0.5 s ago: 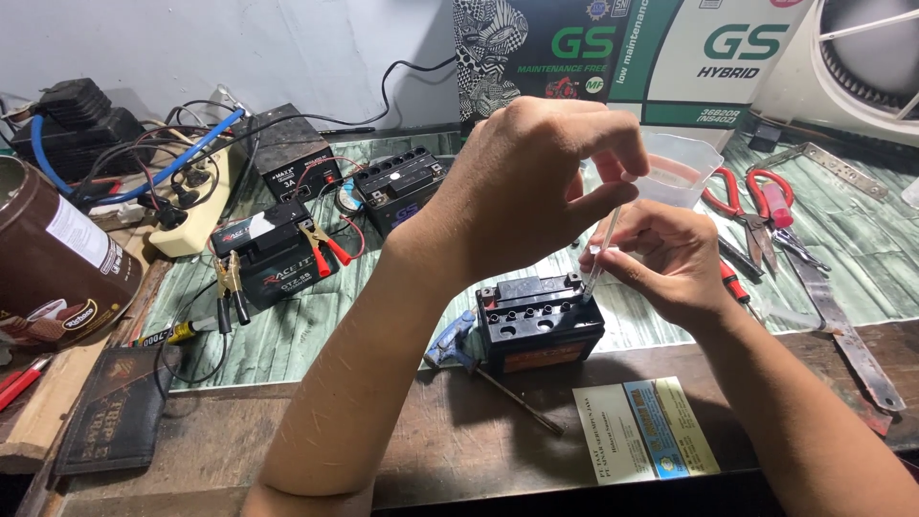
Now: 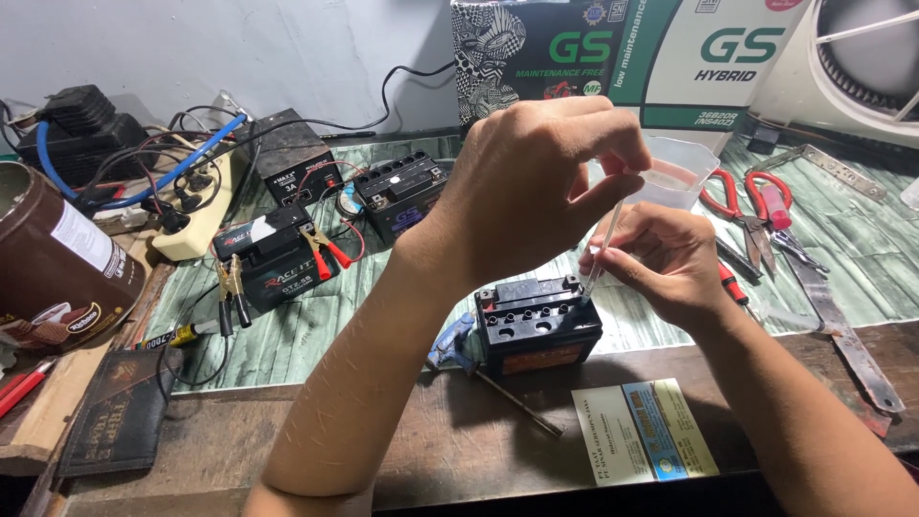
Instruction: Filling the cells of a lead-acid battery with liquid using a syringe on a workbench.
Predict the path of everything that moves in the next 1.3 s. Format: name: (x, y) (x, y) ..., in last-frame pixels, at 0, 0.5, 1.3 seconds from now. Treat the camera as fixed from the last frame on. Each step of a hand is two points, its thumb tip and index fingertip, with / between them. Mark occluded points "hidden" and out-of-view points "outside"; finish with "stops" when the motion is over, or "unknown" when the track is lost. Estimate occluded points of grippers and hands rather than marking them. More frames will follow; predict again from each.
clear plastic syringe: (603, 247) (754, 154) (771, 103)
left hand: (635, 169)/(628, 173) (567, 135)/(566, 34) (496, 70)/(471, 6)
right hand: (599, 254)/(611, 255) (689, 174)/(748, 173) (730, 115)/(824, 73)

